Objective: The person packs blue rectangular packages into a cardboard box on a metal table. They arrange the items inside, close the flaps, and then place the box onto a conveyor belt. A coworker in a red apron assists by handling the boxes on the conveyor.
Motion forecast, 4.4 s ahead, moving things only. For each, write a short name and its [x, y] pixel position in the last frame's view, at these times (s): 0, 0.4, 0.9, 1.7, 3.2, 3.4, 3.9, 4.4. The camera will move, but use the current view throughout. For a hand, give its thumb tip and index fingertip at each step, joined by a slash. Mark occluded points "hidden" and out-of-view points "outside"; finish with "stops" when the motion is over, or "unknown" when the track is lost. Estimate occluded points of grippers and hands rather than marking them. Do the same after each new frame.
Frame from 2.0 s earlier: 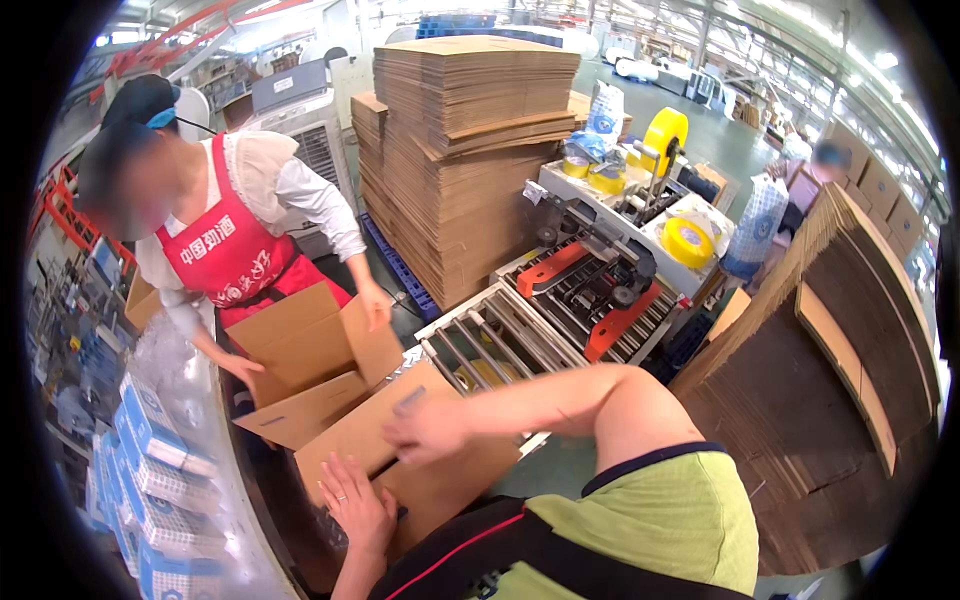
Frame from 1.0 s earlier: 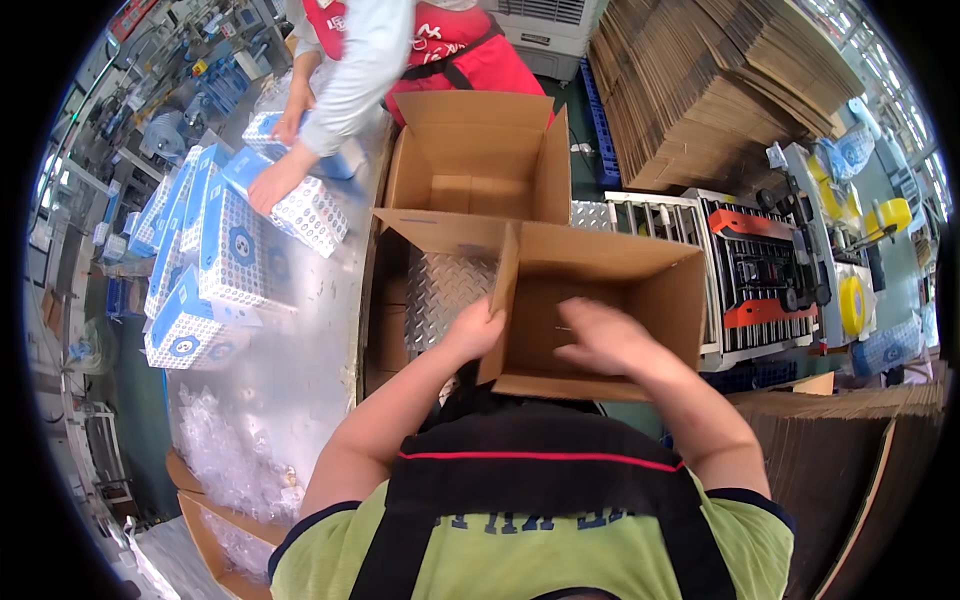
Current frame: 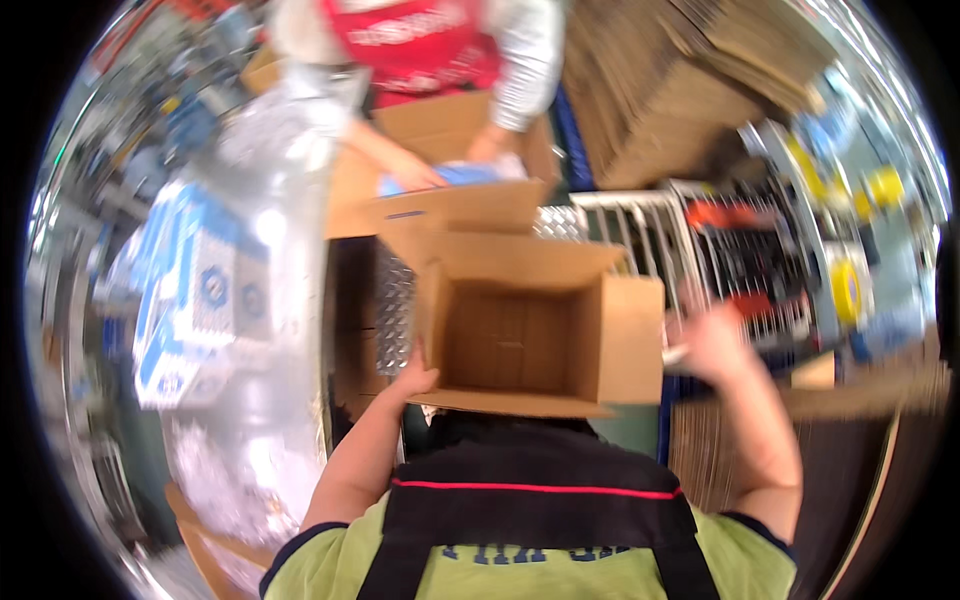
brown cardboard box: [525, 330] [466, 306] [461, 318] [449, 304] stops
bunch of three blue packages: hidden [191, 319] [191, 319] [246, 337] [403, 295] [415, 309] [439, 317] [426, 320]
left hand: [435, 376]/[413, 340] [371, 337]/[370, 333] [207, 354]/[180, 331] [256, 378]/[224, 333] [371, 298]/[379, 285] [339, 312]/[344, 304] [428, 352]/[412, 288] [285, 415]/[264, 417]
right hand: [684, 320]/[699, 273] [547, 354]/[570, 317] [433, 330]/[442, 302] [207, 340]/[192, 333] [436, 150]/[451, 151] [509, 228]/[514, 227] [478, 338]/[470, 274] [485, 326]/[472, 275]

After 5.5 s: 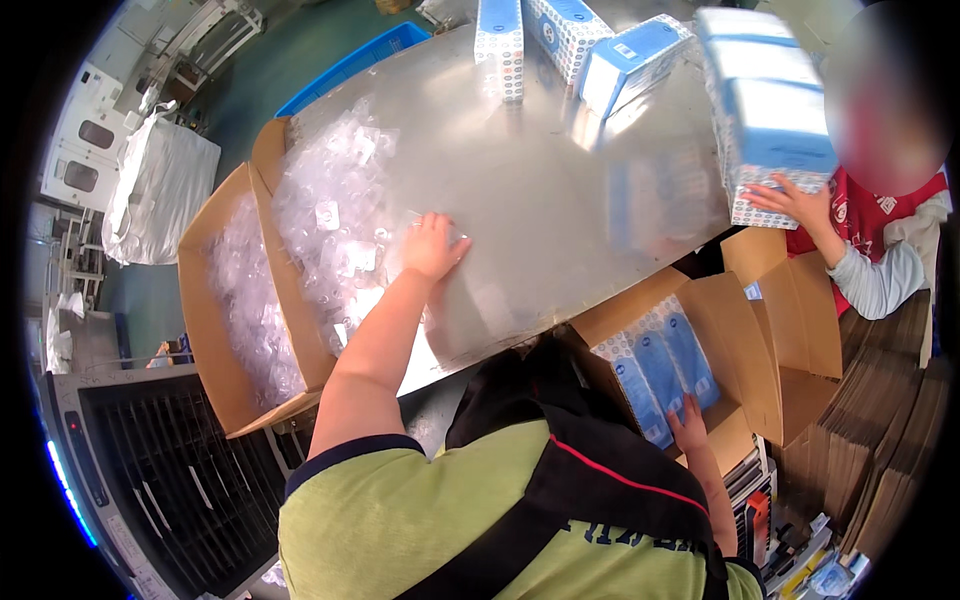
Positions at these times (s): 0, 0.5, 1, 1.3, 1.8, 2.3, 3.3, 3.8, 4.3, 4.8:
bunch of three blue packages: [567, 42] [567, 42] [567, 42] [567, 42] [583, 45] [579, 49] [556, 176] [715, 294] [693, 383] [680, 376]
small clear plastic pieces: [435, 225] [496, 243] [663, 322] hidden hidden hidden hidden hidden hidden hidden
left hand: [469, 247]/[450, 220] [522, 251]/[508, 233] [662, 333]/[667, 326] [655, 348]/[674, 333] [541, 78]/[529, 58] [605, 120]/[589, 89] [447, 72]/[466, 71] [631, 165]/[649, 181] [668, 330]/[687, 286] [628, 364]/[676, 316]
right hand: [669, 414]/[686, 394] [663, 423]/[681, 401] [657, 426]/[669, 409] [661, 421]/[666, 414] [654, 86]/[705, 86] [630, 77]/[654, 53] [677, 204]/[666, 193] [811, 326]/[791, 301] [730, 430]/[743, 417] [664, 441]/[714, 416]

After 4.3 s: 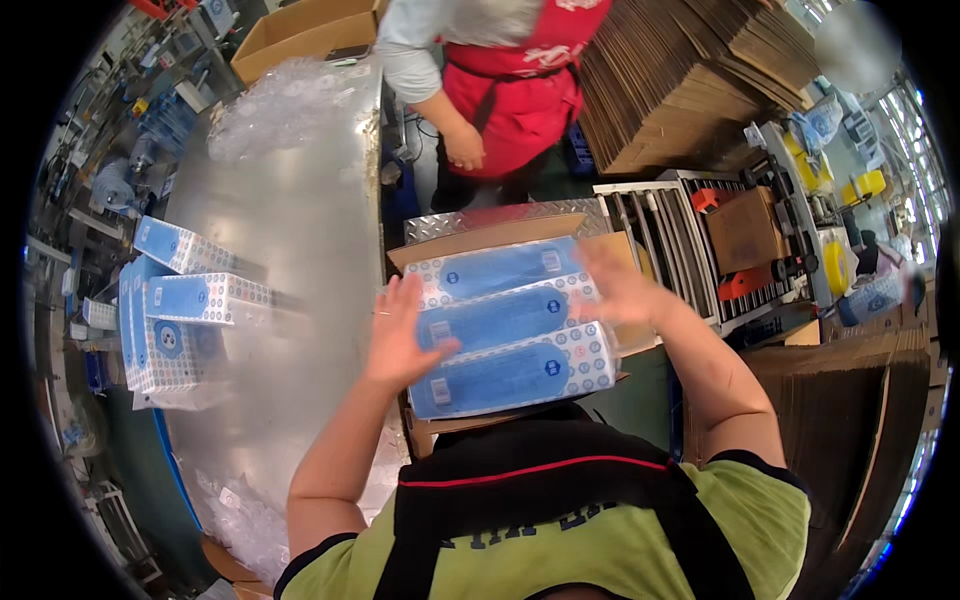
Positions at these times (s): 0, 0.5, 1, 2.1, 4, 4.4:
brown cardboard box: [518, 327] [518, 327] [518, 327] [516, 315] [586, 301] [721, 239]
left hand: [443, 335]/[413, 291] [476, 367]/[447, 299] [461, 363]/[439, 303] [428, 329]/[406, 296] [508, 318]/[482, 303] [662, 246]/[638, 229]
right hand: [582, 288]/[583, 251] [569, 354]/[567, 287] [537, 390]/[513, 339] [821, 240]/[828, 238] [616, 322]/[622, 289] [693, 254]/[695, 235]

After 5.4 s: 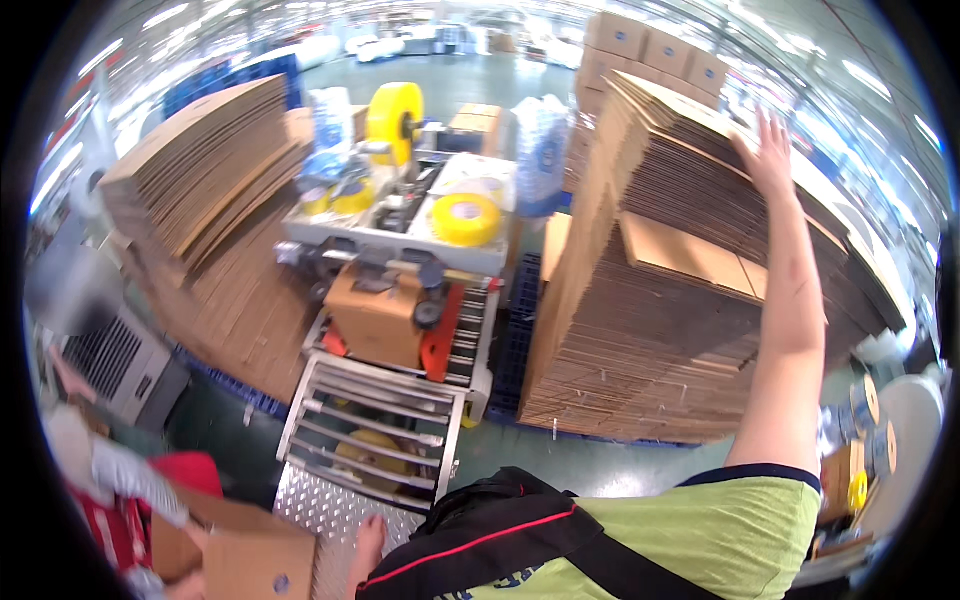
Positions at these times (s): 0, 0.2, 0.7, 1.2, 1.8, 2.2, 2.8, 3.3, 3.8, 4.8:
brown cardboard box: [750, 142] [735, 151] [737, 154] [745, 155] [756, 161] [464, 465] outside outside outside outside
left hand: [381, 519]/[382, 520] [391, 513]/[387, 504] outside/[359, 596] [361, 599]/[355, 592] [371, 590]/[362, 582] outside outside outside outside outside
right hand: [718, 140]/[745, 116] [737, 169]/[748, 157] [698, 160]/[700, 136] [710, 165]/[716, 144] [729, 159]/[745, 150] [394, 598]/[391, 599] [324, 567]/[309, 539] [380, 578]/[361, 576] [338, 580]/[314, 575] [376, 577]/[335, 542]

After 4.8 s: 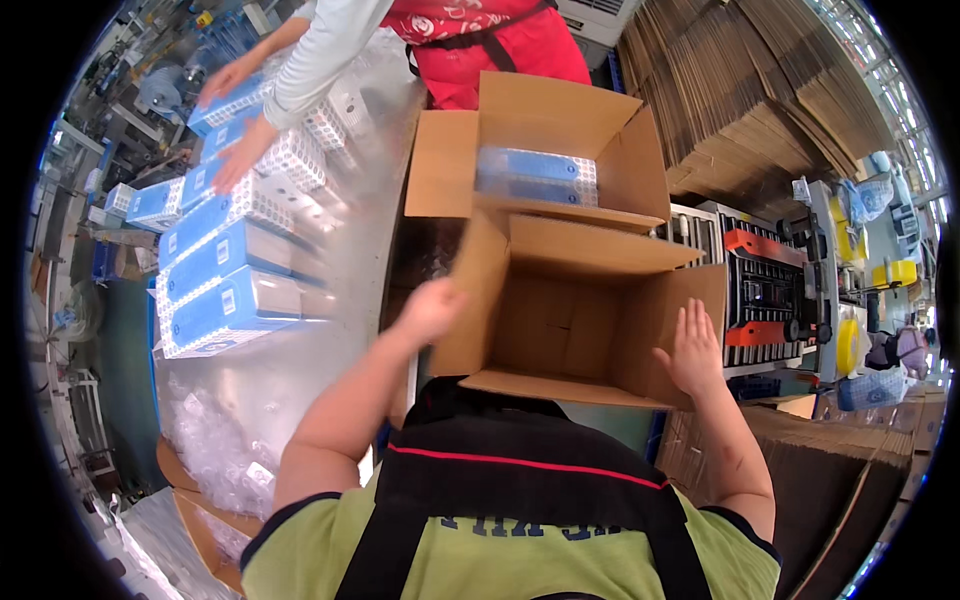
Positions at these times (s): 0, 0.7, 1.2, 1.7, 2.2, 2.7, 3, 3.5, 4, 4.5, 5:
brown cardboard box: [578, 315] [499, 302] [510, 286] stops
bunch of three blue packages: [233, 270] [233, 270] [210, 277] [257, 276] [444, 225] [499, 288] [508, 295] [497, 300] stops
left hand: [467, 299]/[466, 287] [324, 371]/[301, 317] [277, 328]/[251, 261] [189, 306]/[196, 284] [342, 235]/[352, 216] [439, 288]/[420, 234] [496, 339]/[492, 267] [295, 427]/[269, 424] [322, 413]/[285, 416] [323, 402]/[283, 404] [295, 417]/[261, 427]
right hand: [643, 352]/[670, 308] [554, 318]/[571, 303] [236, 219]/[250, 187] [361, 151]/[354, 160] [661, 130]/[609, 112] [585, 273]/[603, 225] [552, 342]/[546, 270] [550, 323]/[535, 266] [545, 313]/[535, 267] [559, 317]/[546, 278] [588, 327]/[575, 299]

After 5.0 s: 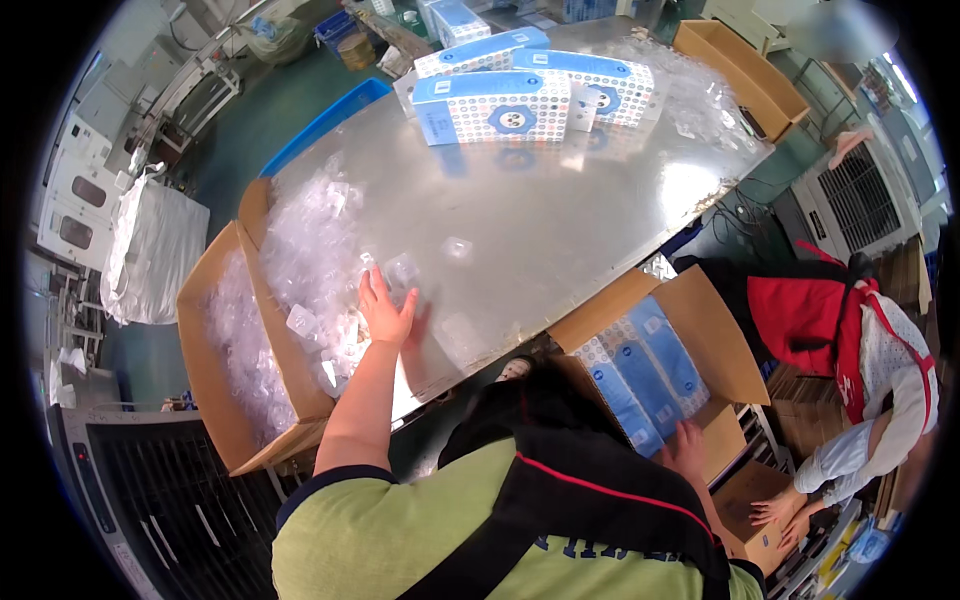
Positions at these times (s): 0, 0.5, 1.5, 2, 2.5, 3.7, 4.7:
bunch of three blue packages: [518, 93] [518, 93] [518, 93] [518, 93] [518, 93] [523, 176] [540, 197]
small clear plastic pieces: [393, 271] [405, 281] [433, 305] hidden hidden hidden hidden
left hand: [413, 292]/[377, 268] [411, 271]/[401, 260] [419, 273]/[427, 271] [626, 389]/[633, 358] [603, 268]/[621, 224] [497, 241]/[509, 175] [437, 148]/[446, 148]
right hand: [664, 447]/[678, 421] [644, 437]/[654, 422] [664, 441]/[666, 433] [656, 442]/[660, 437] [676, 357]/[677, 340] [588, 134]/[598, 131] [636, 163]/[605, 158]

